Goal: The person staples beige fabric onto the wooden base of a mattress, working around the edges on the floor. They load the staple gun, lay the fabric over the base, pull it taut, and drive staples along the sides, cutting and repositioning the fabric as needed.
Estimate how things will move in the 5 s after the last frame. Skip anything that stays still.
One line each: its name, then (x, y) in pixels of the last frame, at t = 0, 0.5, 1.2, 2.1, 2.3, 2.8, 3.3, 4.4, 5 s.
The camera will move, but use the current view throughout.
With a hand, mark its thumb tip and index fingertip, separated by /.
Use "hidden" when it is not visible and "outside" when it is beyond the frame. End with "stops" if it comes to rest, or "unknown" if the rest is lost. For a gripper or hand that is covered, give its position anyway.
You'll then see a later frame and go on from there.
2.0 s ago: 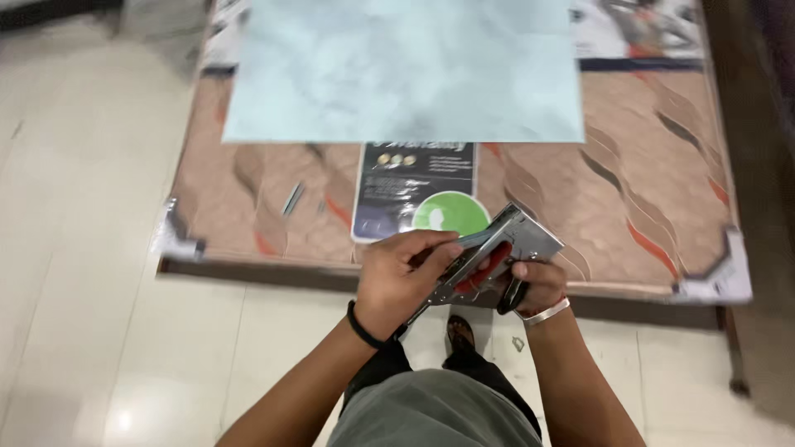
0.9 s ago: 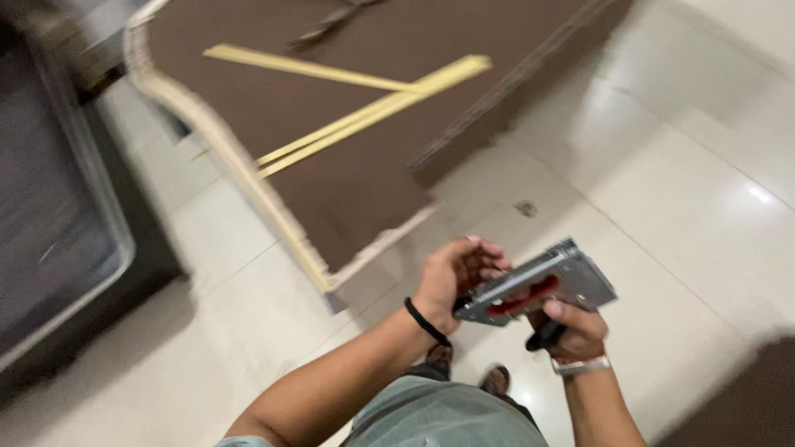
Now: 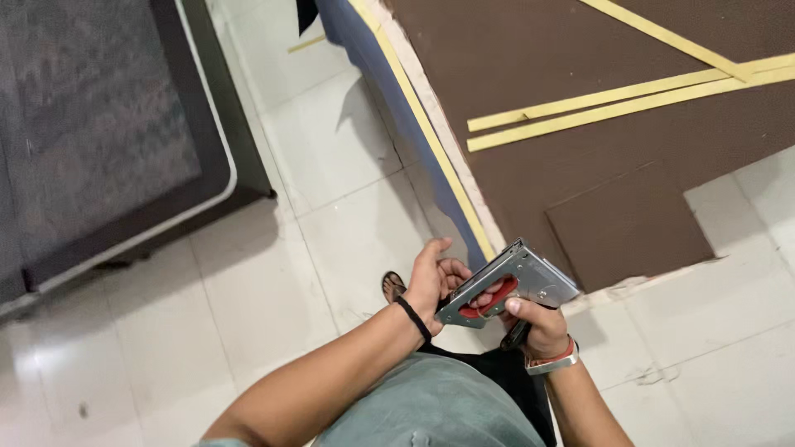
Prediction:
silver staple gun: (512, 287) (473, 254) (442, 242) (421, 169) (428, 173) (430, 192) (446, 234) (382, 111) (392, 104)
left hand: (446, 239)/(462, 271) (398, 206)/(409, 215) (367, 177)/(378, 185) (335, 61)/(345, 71) (344, 51)/(354, 63) (358, 41)/(364, 54) (349, 30)/(356, 43) (330, 15)/(337, 28) (331, 23)/(337, 35)
right hand: (512, 302)/(492, 281) (449, 256)/(462, 256) (421, 248)/(433, 249) (397, 174)/(411, 169) (408, 178)/(416, 178) (411, 192)/(416, 193) (439, 229)/(445, 227) (359, 111)/(372, 113) (372, 103)/(383, 110)

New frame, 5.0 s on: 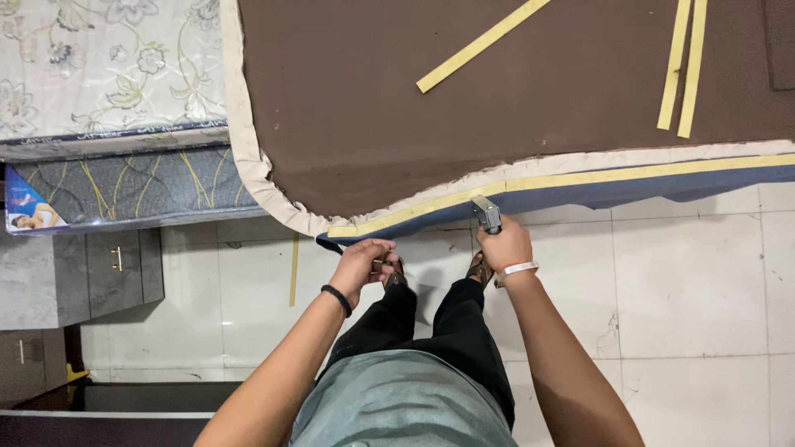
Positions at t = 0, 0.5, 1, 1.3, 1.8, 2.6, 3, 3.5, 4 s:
silver staple gun: (488, 216) (521, 217) (518, 228) (511, 226) (545, 237) (408, 250) (409, 241) (395, 248) (391, 255)
beige fabric with blue backing: (559, 196) (559, 196) (559, 196) (559, 196) (559, 196) (520, 204) (518, 204) (511, 207) (510, 208)
left hand: (381, 248)/(391, 247) (379, 259)/(387, 259) (381, 267)/(389, 269) (386, 267)/(393, 268) (420, 261)/(426, 262) (360, 250)/(331, 227) (353, 248)/(346, 243) (349, 256)/(345, 256) (350, 283)/(350, 272)
right hand: (482, 236)/(484, 227) (525, 236)/(522, 206) (510, 246)/(521, 222) (504, 246)/(515, 222) (546, 256)/(553, 234) (410, 279)/(419, 259) (409, 260)/(421, 254) (387, 270)/(399, 259) (382, 276)/(396, 267)

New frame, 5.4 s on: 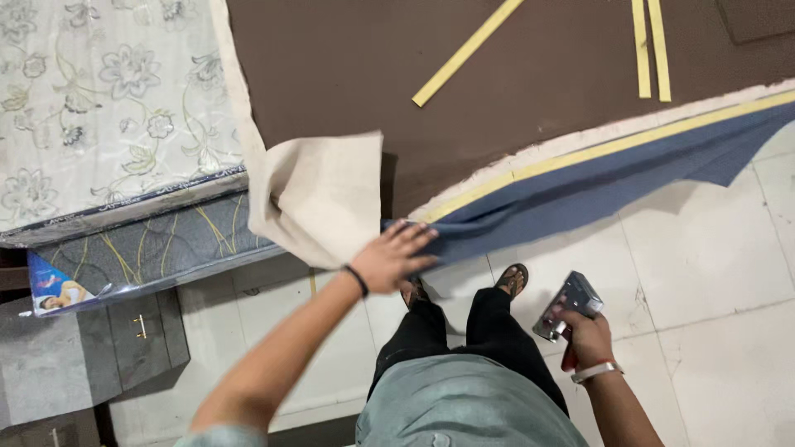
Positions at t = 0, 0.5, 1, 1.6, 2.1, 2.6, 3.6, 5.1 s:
silver staple gun: (569, 307) (552, 293) (543, 287) (583, 271) (632, 199) (610, 89) (595, 24) (595, 24)
beige fabric with blue backing: (559, 199) (536, 199) (485, 144) (523, 130) (500, 148) (491, 155) (444, 129) (415, 158)
left hand: (409, 288)/(436, 249) (364, 264)/(366, 263) (272, 114)/(275, 121) (468, 126)/(459, 92) (455, 107)/(463, 97) (449, 92)/(453, 84) (480, 207)/(458, 214) (476, 160)/(441, 191)
right hand: (558, 311)/(559, 305) (542, 298)/(540, 290) (532, 302)/(537, 300) (566, 290)/(571, 287) (619, 229)/(623, 224) (608, 133)/(618, 108) (445, 91)/(446, 87) (463, 143)/(459, 128)

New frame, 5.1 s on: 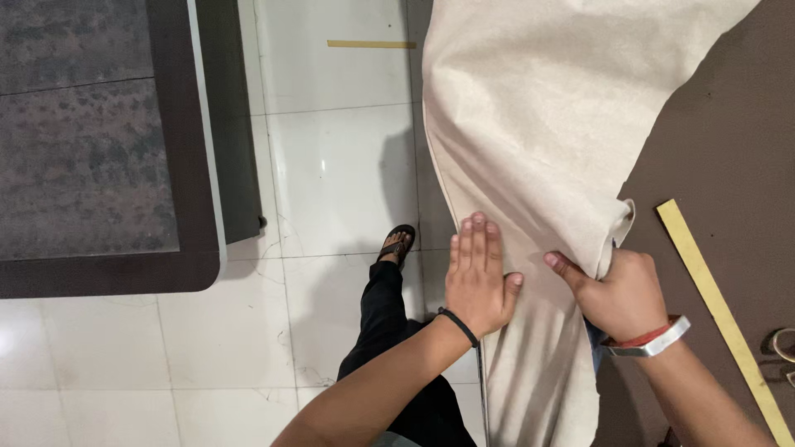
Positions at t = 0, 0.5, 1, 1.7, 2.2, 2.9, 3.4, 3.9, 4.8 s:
silver staple gun: outside outside outside outside outside (666, 285) (673, 258) (764, 229) (766, 224)
beige fabric with blue backing: (540, 199) (549, 212) (533, 201) (518, 203) (511, 222) (509, 222) (508, 220) (511, 213) (543, 291)
yellow cardboard strip: (727, 323) (727, 323) (727, 323) (755, 411) (736, 378) stops
left hand: (521, 273)/(492, 223) (597, 288)/(581, 224) (585, 302)/(595, 242) (604, 296)/(624, 241) (604, 284)/(627, 230) (618, 284)/(637, 226) (624, 288)/(642, 231) (624, 284)/(643, 227) (632, 271)/(658, 219)
right hand: (551, 265)/(570, 263) (661, 264)/(685, 278) (663, 226)/(674, 249) (652, 291)/(668, 290) (622, 393)/(667, 419) (669, 316)/(669, 296) (707, 285)/(694, 274) (759, 271)/(771, 231) (589, 346)/(590, 342)

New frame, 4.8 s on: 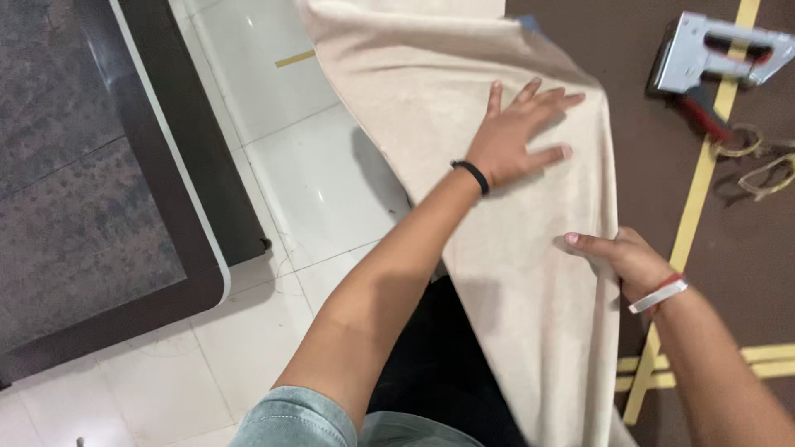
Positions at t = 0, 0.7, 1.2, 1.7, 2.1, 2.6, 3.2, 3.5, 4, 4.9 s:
silver staple gun: (718, 60) (718, 60) (718, 60) (718, 60) (718, 60) (718, 60) (653, 208) (654, 213) (654, 190) (646, 137)
beige fabric with blue backing: (509, 205) (517, 179) (505, 162) (497, 157) (492, 166) (484, 174) (475, 180) (482, 180) (476, 170) (477, 168)
left hand: (574, 149)/(580, 91) (415, 190)/(398, 159) (424, 194)/(401, 162) (522, 224)/(499, 176) (572, 236)/(555, 176) (615, 242)/(606, 177) (625, 243)/(611, 180) (635, 241)/(623, 171) (638, 237)/(589, 165) (644, 240)/(597, 168)
right hand: (571, 243)/(581, 244) (620, 212)/(589, 212) (601, 237)/(579, 251) (585, 216)/(571, 215) (613, 177)/(620, 191) (629, 168)/(656, 172) (717, 229)/(683, 195) (697, 226)/(691, 212) (697, 195)/(671, 175) (693, 131)/(685, 117)

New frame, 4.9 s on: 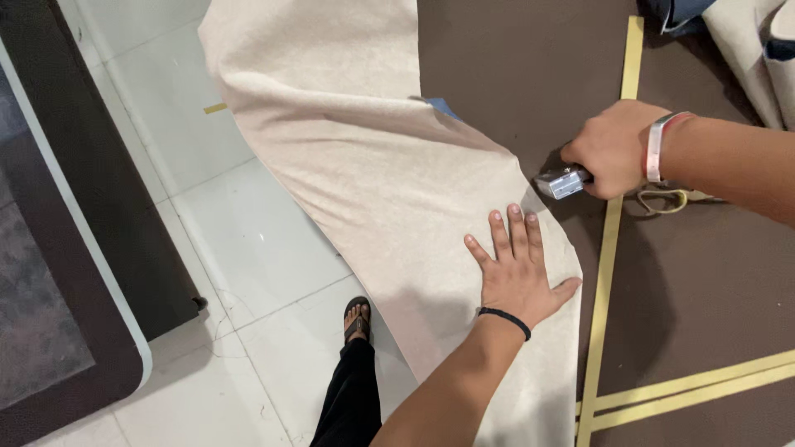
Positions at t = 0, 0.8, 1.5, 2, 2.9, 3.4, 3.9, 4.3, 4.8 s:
silver staple gun: (564, 183) (592, 96) hidden hidden hidden hidden hidden hidden hidden
beige fabric with blue backing: (416, 217) (416, 211) (431, 261) (458, 312) (501, 421) (508, 365) (527, 414) (492, 418) (518, 424)
yellow cardboard strip: (702, 380) (702, 380) outside (701, 315) (624, 315) stops
yellow cardboard strip: (706, 396) (706, 396) outside (718, 337) (631, 318) stops
left hand: (574, 279)/(525, 214) (565, 270)/(518, 206) (520, 263)/(503, 205) (525, 427)/(512, 372) outside outside outside outside outside
right hand: (600, 180)/(593, 166) (589, 149)/(596, 92) (584, 401)/(590, 358) (654, 311)/(643, 299) outside outside outside outside outside

